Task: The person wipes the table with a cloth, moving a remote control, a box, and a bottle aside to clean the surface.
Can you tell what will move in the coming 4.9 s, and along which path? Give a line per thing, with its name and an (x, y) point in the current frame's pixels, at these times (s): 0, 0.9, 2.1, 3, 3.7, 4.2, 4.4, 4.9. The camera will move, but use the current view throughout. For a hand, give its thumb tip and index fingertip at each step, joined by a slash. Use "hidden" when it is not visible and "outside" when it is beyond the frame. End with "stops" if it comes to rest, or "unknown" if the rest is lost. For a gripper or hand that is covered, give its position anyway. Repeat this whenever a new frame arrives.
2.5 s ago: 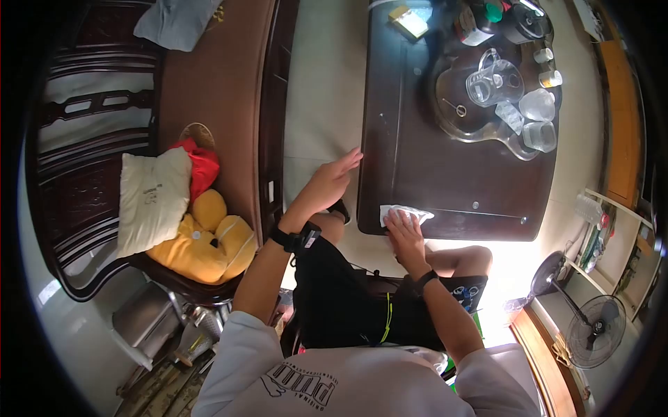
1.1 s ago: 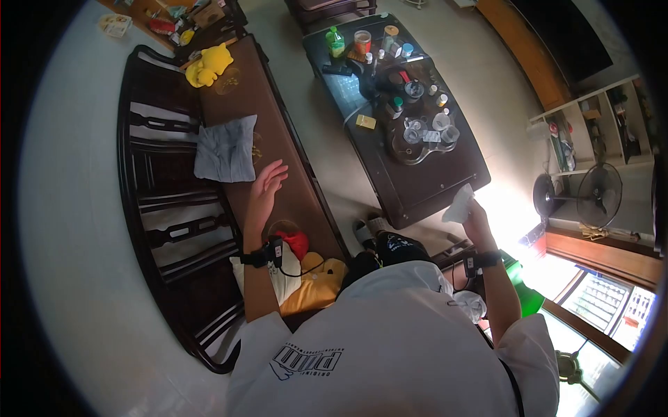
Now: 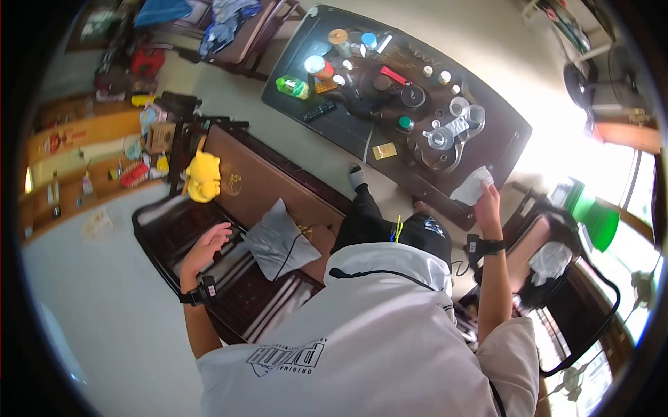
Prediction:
white wiping cloth: (472, 186) (476, 218) (471, 220) hidden hidden (469, 196) (453, 191) (419, 189)
small yellow box: (384, 151) (384, 151) (352, 88) (269, 165) (260, 214) hidden hidden hidden
left hand: (223, 237)/(229, 225) (319, 162)/(325, 154) (356, 95)/(344, 83) (274, 171)/(266, 160) (261, 218)/(251, 213) (252, 202)/(245, 194) (290, 167)/(285, 157) (401, 160)/(413, 152)
right hand: (484, 181)/(478, 176) (482, 223)/(483, 219) (477, 221)/(477, 222) (464, 201)/(475, 197) (459, 195)/(475, 196) (455, 193)/(472, 197) (431, 181)/(453, 183) (402, 199)/(415, 185)

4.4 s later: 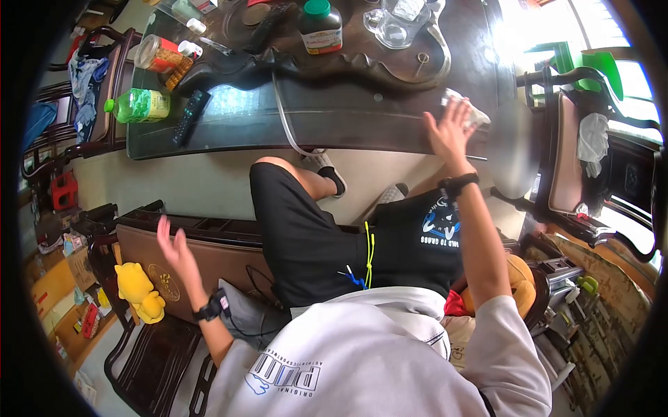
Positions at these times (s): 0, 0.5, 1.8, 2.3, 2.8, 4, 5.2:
white wiping cloth: (466, 108) (416, 133) (434, 102) (367, 134) (334, 89) (333, 122) (481, 128)
left hand: (179, 231)/(163, 218) (354, 92)/(366, 61) (270, 115)/(281, 84) (268, 141)/(248, 106) (256, 155)/(248, 109) (197, 162)/(210, 132) (231, 168)/(229, 118)
right hand: (424, 113)/(456, 98) (396, 170)/(404, 131) (384, 108)/(420, 89) (349, 178)/(356, 133) (305, 124)/(325, 85) (320, 167)/(321, 123) (448, 127)/(472, 114)

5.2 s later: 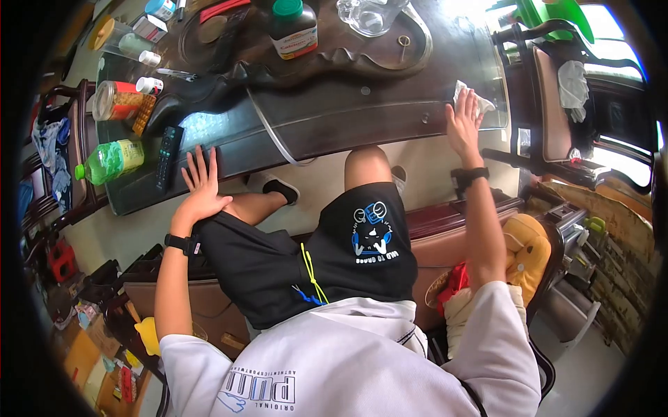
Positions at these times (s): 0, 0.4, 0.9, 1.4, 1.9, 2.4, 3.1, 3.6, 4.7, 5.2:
white wiping cloth: (473, 101) (381, 119) (477, 88) (399, 120) (470, 73) (428, 98) (468, 76) (419, 113) (433, 123) (433, 93)
right hand: (440, 106)/(461, 88) (357, 164)/(375, 117) (456, 96)/(471, 79) (376, 163)/(391, 119) (446, 85)/(461, 65) (397, 131)/(416, 95) (437, 80)/(457, 66) (396, 155)/(411, 113) (412, 159)/(427, 120) (397, 122)/(424, 90)

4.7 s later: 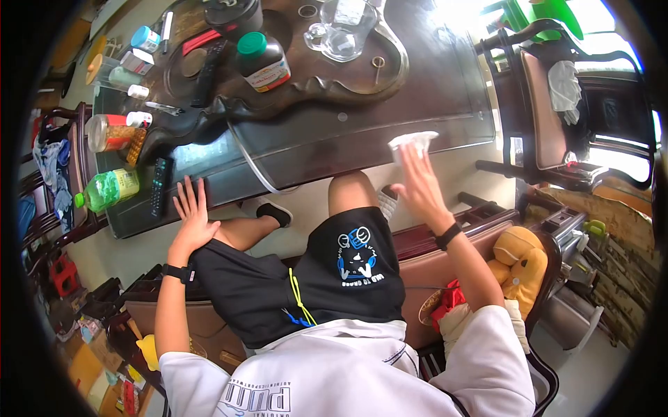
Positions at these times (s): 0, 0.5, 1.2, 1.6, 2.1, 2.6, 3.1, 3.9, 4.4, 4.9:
white wiping cloth: (412, 145) (411, 113) (390, 108) (336, 143) (319, 109) (316, 147) (283, 129) (300, 117) (312, 158) (293, 122)
left hand: (215, 223)/(199, 178) (213, 209)/(186, 179) unknown
right hand: (393, 182)/(406, 142) (376, 146)/(402, 111) (350, 140)/(376, 101) (333, 197)/(329, 148) (292, 148)/(311, 101) (314, 204)/(308, 155) (258, 178)/(272, 132) (275, 155)/(286, 114) (314, 211)/(305, 166) (275, 164)/(281, 123)

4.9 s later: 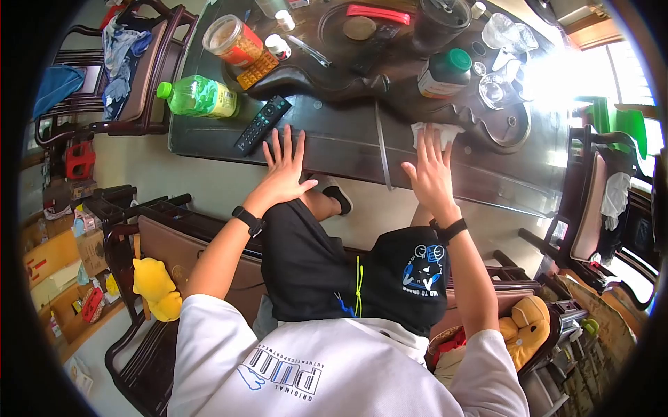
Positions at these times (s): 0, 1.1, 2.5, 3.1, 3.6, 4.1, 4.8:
white wiping cloth: (436, 134) (416, 123) (416, 171) (442, 148) (399, 128) (356, 138) (356, 109)
black remote control: (262, 125) (262, 125) (262, 125) (262, 125) (257, 124) (264, 123) (168, 135)
right hand: (403, 162)/(425, 130) (387, 150)/(411, 114) (402, 215)/(405, 180) (452, 166)/(443, 145) (403, 143)/(412, 112) (357, 151)/(362, 134) (327, 119)/(355, 94)

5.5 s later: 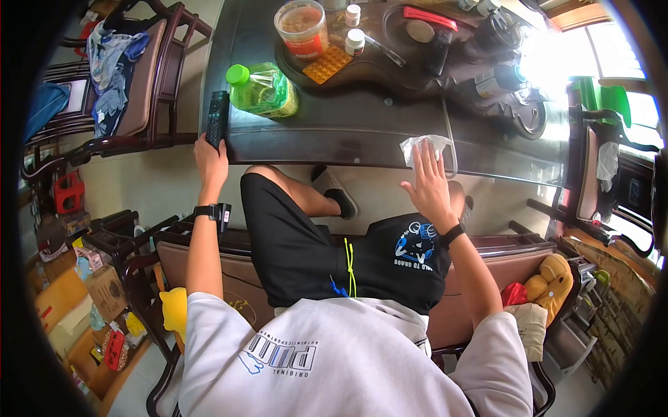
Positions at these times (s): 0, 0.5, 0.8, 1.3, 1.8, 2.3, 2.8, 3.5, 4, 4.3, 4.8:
white wiping cloth: (425, 148) (424, 127) (429, 109) (396, 125) (435, 131) (384, 133) (424, 124) (392, 126) (424, 130) stops
black remote control: (217, 119) (182, 270) (222, 300) (230, 306) stops
green plastic bottle: (263, 90) (263, 90) (263, 90) (263, 90) (263, 91) (261, 93) (199, 129) (165, 164) (211, 11) (274, 37) outside
left hand: (221, 140)/(205, 132) (197, 277)/(189, 278) (239, 301)/(232, 307) (184, 224)/(168, 219) (266, 117)/(233, 75) (269, 114)/(250, 84) (212, 142)/(191, 124) (182, 178)/(162, 163) (249, 45)/(212, 9) (305, 81)/(266, 24) (269, 43)/outside
right hand: (400, 184)/(419, 145) (401, 154)/(421, 123) (404, 130)/(425, 102) (366, 159)/(392, 121) (412, 157)/(434, 126) (356, 170)/(382, 129) (400, 153)/(423, 120) (362, 159)/(389, 122) (401, 163)/(419, 127) (395, 154)/(419, 122) (397, 156)/(420, 123)

